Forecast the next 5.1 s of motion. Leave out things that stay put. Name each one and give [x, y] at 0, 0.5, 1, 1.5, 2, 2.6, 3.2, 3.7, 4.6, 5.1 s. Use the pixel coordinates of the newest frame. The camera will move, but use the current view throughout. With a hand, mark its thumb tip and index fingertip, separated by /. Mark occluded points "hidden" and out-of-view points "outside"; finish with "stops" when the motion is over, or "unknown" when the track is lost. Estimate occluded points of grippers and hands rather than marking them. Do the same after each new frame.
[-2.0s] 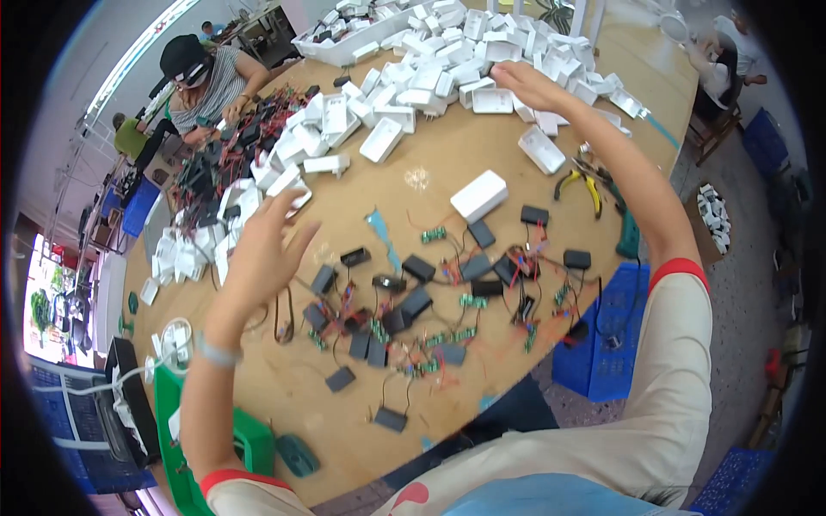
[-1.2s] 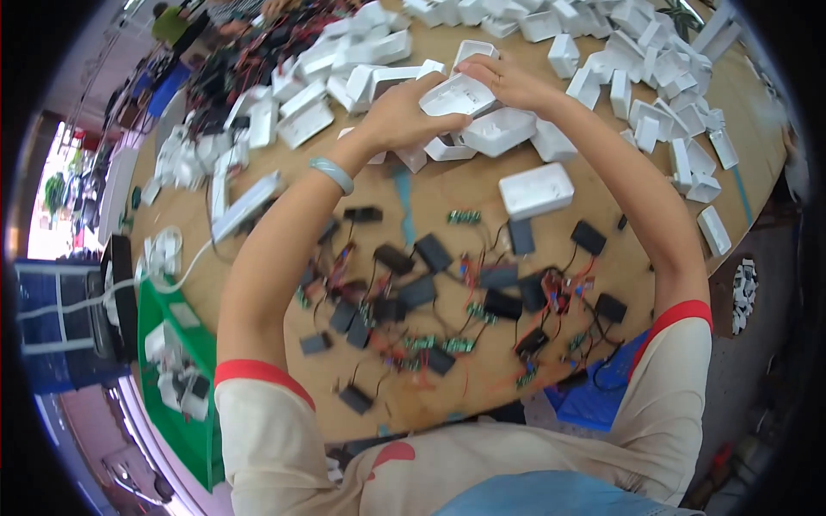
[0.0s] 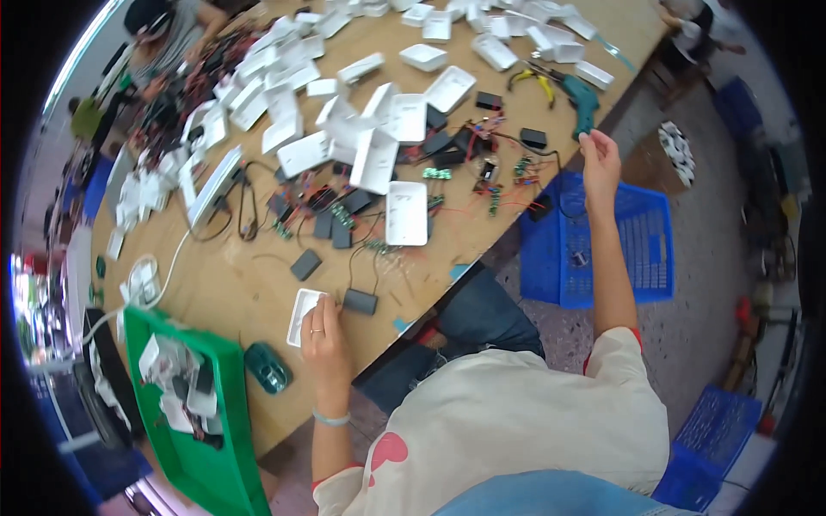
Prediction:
green soldering gun: [580, 98] [593, 93] [598, 172] [546, 189] [539, 182] [488, 266] [460, 302] [412, 293] [393, 291] [393, 289]
white plastic casing: [306, 316] [308, 297] [291, 316] [302, 308] [314, 299] [314, 299] [314, 299] [314, 283] stops
small wired circuit assembly: hidden hidden hidden [297, 231] [303, 204] [196, 282] hidden hidden hidden hidden
left hand: [336, 314]/[328, 297] [320, 311]/[299, 299] [293, 322]/[290, 305] [342, 279]/[347, 260] [333, 186]/[333, 181] [166, 291]/[164, 277] [306, 316]/[306, 312] [323, 290]/[316, 286] stops
right hand: [576, 130]/[586, 127] [588, 103]/[602, 111] [594, 182]/[587, 176] [546, 184]/[541, 187] [537, 188]/[533, 174] [508, 267]/[498, 230] [476, 304]/[464, 280] [434, 308]/[427, 292] [418, 306]/[411, 292] [417, 305]/[410, 294]

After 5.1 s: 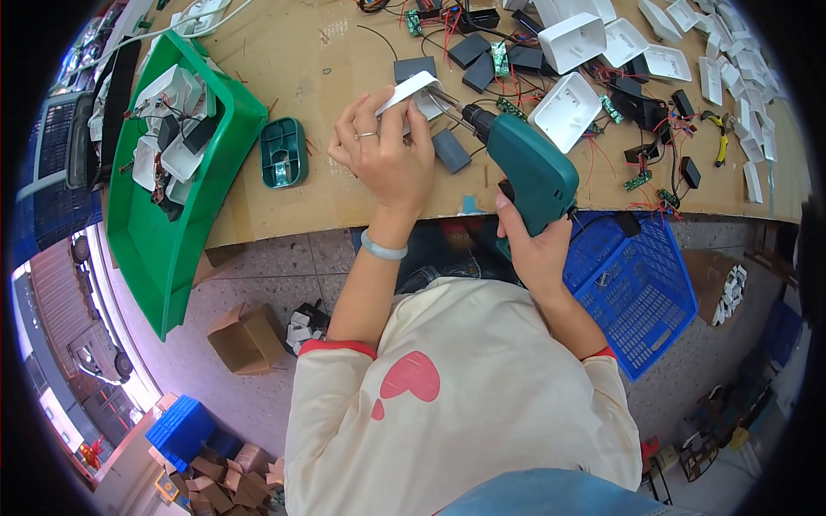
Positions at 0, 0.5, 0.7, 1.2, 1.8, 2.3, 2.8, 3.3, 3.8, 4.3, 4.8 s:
green soldering gun: [533, 172] [531, 170] [530, 168] [531, 166] [527, 168] [534, 173] [551, 186] [562, 191] [530, 167] stops
right hand: [499, 201]/[499, 185] [498, 199]/[498, 184] [496, 199]/[497, 183] [498, 198]/[498, 185] [496, 199]/[499, 190] [502, 204]/[506, 188] [513, 217]/[514, 200] [521, 221]/[523, 200] [497, 200]/[497, 185] stops

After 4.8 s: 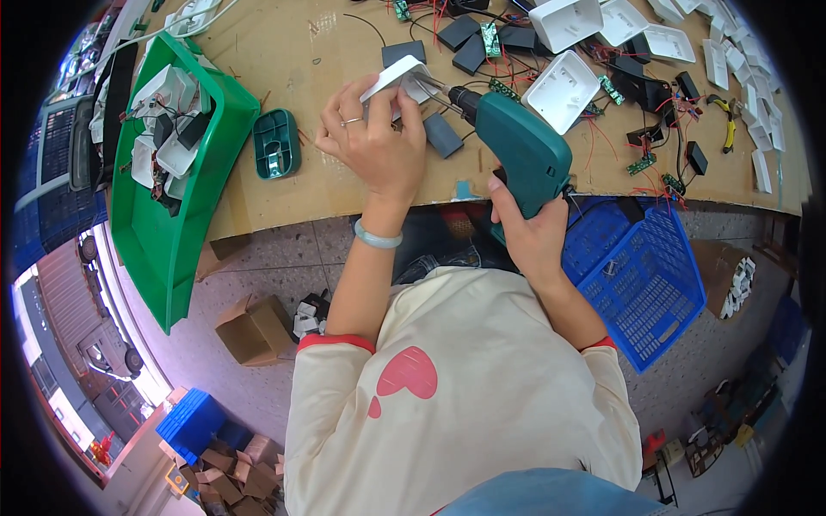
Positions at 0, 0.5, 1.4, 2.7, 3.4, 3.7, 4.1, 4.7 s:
green soldering gun: [524, 150] [531, 157] [539, 163] [585, 182] [567, 176] [550, 168] [529, 152] [527, 150]
left hand: [402, 93]/[397, 94] [400, 97]/[397, 97] [400, 94]/[396, 93] [355, 177]/[375, 137] [398, 111]/[397, 106] stops
right hand: [491, 184]/[493, 173] [495, 192]/[497, 173] [501, 196]/[503, 177] [538, 213]/[543, 183] [524, 207]/[524, 190] [512, 202]/[511, 188] [497, 187]/[499, 178] [496, 184]/[498, 171]

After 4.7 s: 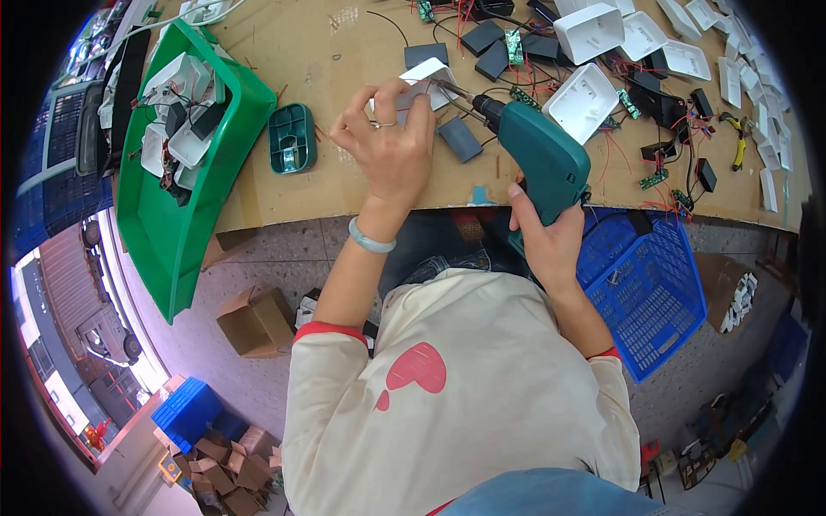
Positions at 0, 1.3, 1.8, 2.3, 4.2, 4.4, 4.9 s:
green soldering gun: [543, 159] [563, 172] [582, 181] [583, 183] [546, 162] stops
left hand: [421, 108]/[420, 108] [422, 106]/[420, 106] [417, 102]/[415, 99] [415, 94]/[412, 85] [430, 102]/[424, 103] stops
right hand: [512, 191]/[514, 178] [525, 204]/[525, 191] [538, 213]/[539, 195] [538, 216]/[541, 193] [511, 193]/[515, 183] stops

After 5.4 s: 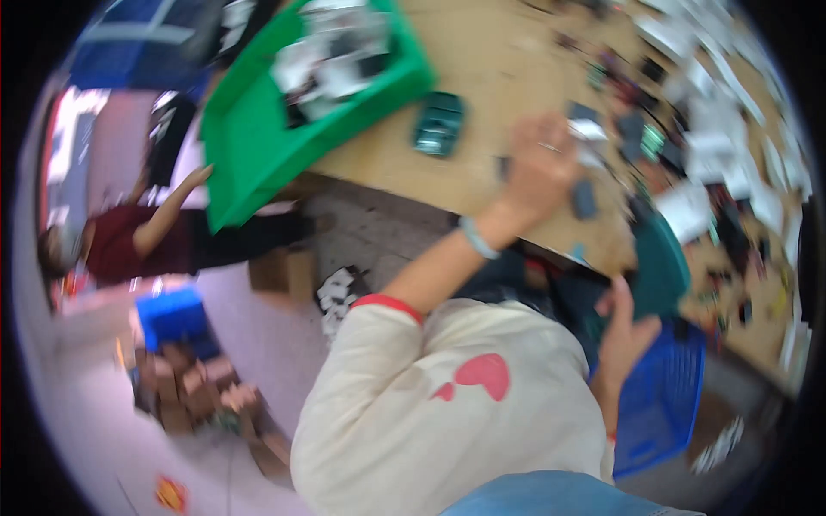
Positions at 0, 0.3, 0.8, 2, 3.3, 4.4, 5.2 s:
green soldering gun: [658, 262] [700, 296] [695, 303] [698, 294] [695, 297] [712, 283] [737, 265]
white plastic casing: [581, 139] [596, 146] [575, 140] [576, 140] [578, 141] [322, 52] [322, 52]
left hand: [573, 166]/[569, 145] [587, 170]/[583, 150] [573, 154]/[574, 145] [569, 149]/[570, 138] [570, 146]/[572, 139] [231, 136]/[211, 144] outside
right hand: [623, 277]/[612, 298] [663, 296]/[669, 278] [656, 303]/[669, 283] [658, 296]/[667, 281] [653, 297]/[665, 279] [682, 280]/[687, 267] [709, 259]/[713, 260]

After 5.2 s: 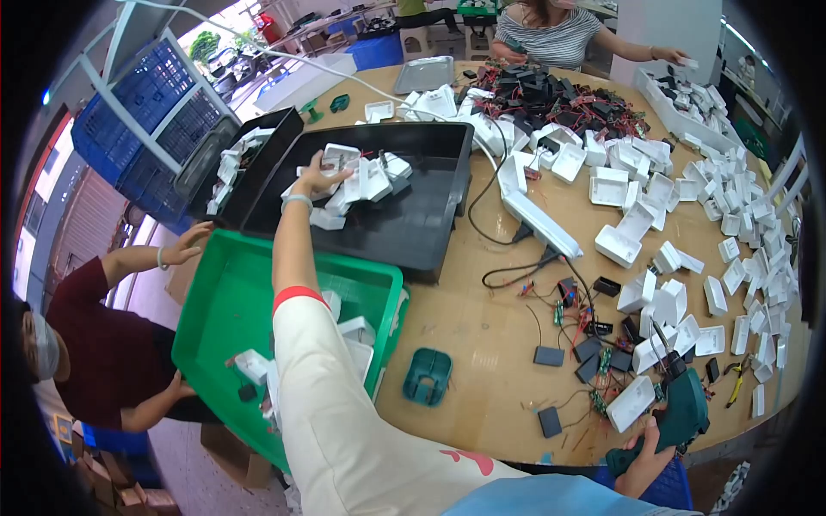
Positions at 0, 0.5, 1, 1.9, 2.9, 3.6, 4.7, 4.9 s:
green soldering gun: [681, 410] [687, 394] [692, 418] [693, 415] [715, 404] [714, 427] [717, 412] [720, 425]
bunch of white casings with wires: [355, 178] [388, 203] [410, 194] [515, 347] stops
bunch of white casings with wires: hidden hidden hidden [361, 215] [392, 227] [508, 301] [494, 318] [494, 318]
bunch of white casings with wires: hidden hidden hidden [418, 185] [418, 185] [418, 185] [408, 193] [407, 161]
left hand: [363, 176]/[329, 149] [396, 212]/[390, 167] [405, 197]/[394, 162] [450, 242]/[446, 203] [385, 230]/[378, 209] [491, 309]/[497, 280] [419, 165]/[420, 173] [412, 139]/[420, 145]
right hand: [655, 419]/[660, 415] [660, 402]/[665, 390] [666, 423]/[671, 412] [667, 422]/[670, 414] [692, 408]/[690, 401] [693, 429]/[685, 429] [693, 421]/[692, 411] [695, 429]/[692, 423]

